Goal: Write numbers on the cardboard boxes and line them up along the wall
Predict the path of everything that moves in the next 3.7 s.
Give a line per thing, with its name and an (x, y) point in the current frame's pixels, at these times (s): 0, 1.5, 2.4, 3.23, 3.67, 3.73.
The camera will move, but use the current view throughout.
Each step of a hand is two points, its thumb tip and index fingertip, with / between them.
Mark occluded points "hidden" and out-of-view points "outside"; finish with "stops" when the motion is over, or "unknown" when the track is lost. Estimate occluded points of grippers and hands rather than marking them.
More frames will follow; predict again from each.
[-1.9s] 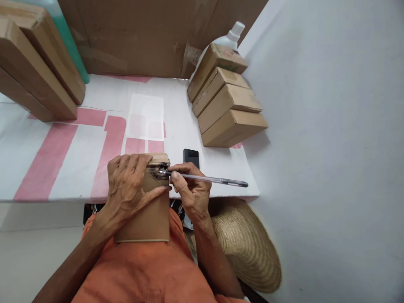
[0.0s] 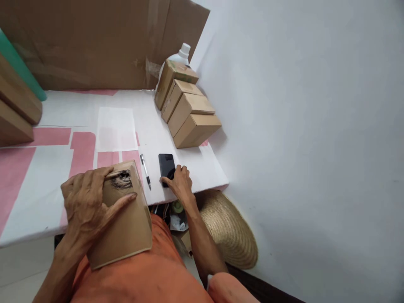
plain taped cardboard box with black scribble: (119, 215) (103, 226) (127, 216) (123, 213) (119, 216) (119, 217)
black smartphone: (167, 169) (134, 207) (167, 179) (163, 156) (160, 162) (161, 163)
left hand: (128, 189)/(115, 169) (115, 188)/(115, 176) (134, 185)/(118, 166) (128, 183)/(114, 165) (123, 186)/(107, 162) (121, 188)/(106, 162)
right hand: (162, 176)/(171, 169) (152, 189)/(135, 199) (177, 172)/(157, 175) (169, 149)/(161, 154) (166, 157)/(170, 166) (167, 158)/(170, 166)

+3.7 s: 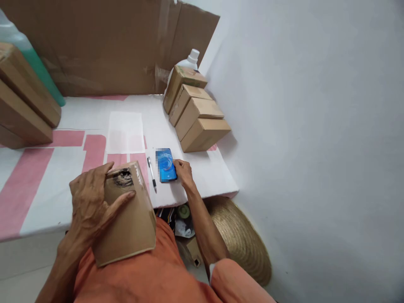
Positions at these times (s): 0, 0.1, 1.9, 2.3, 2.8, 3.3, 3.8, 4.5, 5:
plain taped cardboard box with black scribble: (124, 215) (124, 216) (112, 181) (224, 154) (216, 148) stops
narrow cardboard box with white label: (21, 120) (21, 120) (21, 120) (21, 120) (21, 120) outside (82, 132) (93, 177) (119, 205)
left hand: (129, 187)/(115, 163) (126, 188)/(114, 163) (122, 211)/(118, 191) (220, 175)/(201, 151) (96, 128)/(71, 120) outside/(1, 119) (97, 175)/(79, 155) (83, 173)/(74, 162) (110, 189)/(93, 159)
right hand: (172, 160)/(176, 169) (173, 161)/(175, 170) (150, 195)/(150, 163) (253, 163)/(234, 155) unknown

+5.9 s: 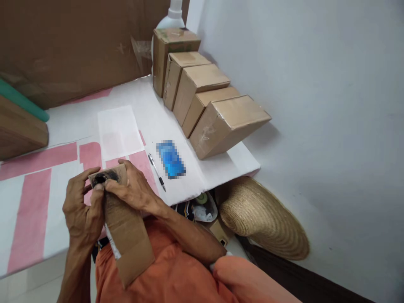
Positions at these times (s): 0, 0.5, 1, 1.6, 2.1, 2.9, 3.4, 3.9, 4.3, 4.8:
narrow cardboard box with white label: (124, 226) (120, 231) (115, 238) (111, 240) (109, 239) (111, 245) (112, 267) (111, 276) (110, 283) (107, 245)
clear pen with black cap: (157, 172) (153, 171) (144, 184) (149, 169) (142, 170) (144, 175) stops
black smartphone: (170, 159) (170, 159) (170, 159) (170, 159) (170, 159) (159, 165) (106, 217) (99, 237) (108, 233) (146, 192)
left hand: (100, 183)/(99, 169) (118, 194)/(99, 173) (122, 202)/(99, 175) (117, 205)/(92, 179) (111, 205)/(85, 179) (111, 203)/(86, 180) (109, 206)/(86, 181) unknown
right hand: (97, 185)/(114, 161) (162, 185)/(161, 184) (116, 192)/(117, 189) (125, 174)/(129, 178) (146, 184)/(149, 181) (154, 173)/(154, 168) (128, 188)/(102, 222) (117, 209)/(118, 232) (122, 204)/(114, 226) (156, 175)/(130, 196)

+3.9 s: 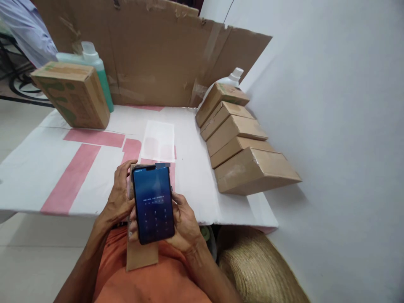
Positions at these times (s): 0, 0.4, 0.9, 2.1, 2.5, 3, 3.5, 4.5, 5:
narrow cardboard box with white label: (149, 242) (145, 244) (163, 219) (152, 212) (160, 219) hidden (220, 205) (299, 201) (277, 189)
black smartphone: (154, 204) (156, 205) (181, 191) (192, 188) stops
right hand: (169, 191)/(159, 209) (169, 190)/(156, 204) (190, 183)/(167, 189) (171, 189)/(172, 178) (151, 193)/(147, 177) (163, 192)/(140, 179) (148, 199)/(150, 192) (239, 210)/(241, 215) (148, 185)/(153, 193)

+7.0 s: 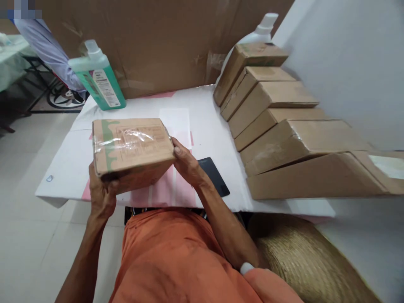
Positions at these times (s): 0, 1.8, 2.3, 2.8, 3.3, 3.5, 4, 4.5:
cardboard box with green coconut print: (133, 153) (162, 206) (159, 221) (162, 215) (166, 209) (168, 211) (168, 211) (163, 211)
clear pen with black cap: (189, 165) (189, 165) (189, 165) (189, 163) (259, 167) (222, 187) (208, 182) (191, 129)
right hand: (175, 144)/(156, 136) (167, 170)/(177, 151) (122, 172)/(140, 164) (187, 172)/(190, 169) (215, 157)/(217, 161) (185, 176)/(184, 174) (163, 182)/(163, 186) (182, 144)/(185, 144)

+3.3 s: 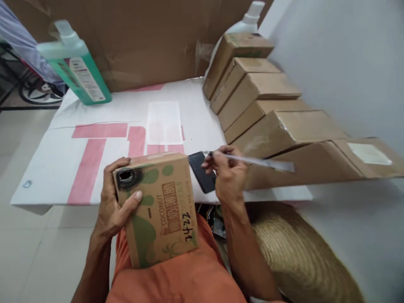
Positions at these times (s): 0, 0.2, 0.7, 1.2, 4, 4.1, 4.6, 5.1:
cardboard box with green coconut print: (158, 210) (160, 212) (160, 212) (155, 212) hidden (135, 209) (147, 208) (132, 188)
clear pen with black cap: (249, 160) (214, 184) (199, 180) (182, 124) (171, 145) stops
black smartphone: (202, 172) (202, 172) (202, 172) (202, 172) (156, 234) (167, 216) (215, 164) (208, 167)
left hand: (140, 189)/(126, 163) (149, 192)/(133, 160) (149, 191)/(133, 160) (143, 190)/(125, 161) unknown
right hand: (207, 153)/(208, 156) (176, 176)/(175, 174) (153, 183)/(153, 187) (173, 140)/(175, 140) (180, 203)/(158, 218) (193, 190)/(160, 208) (228, 154)/(205, 164) (217, 162)/(215, 170)

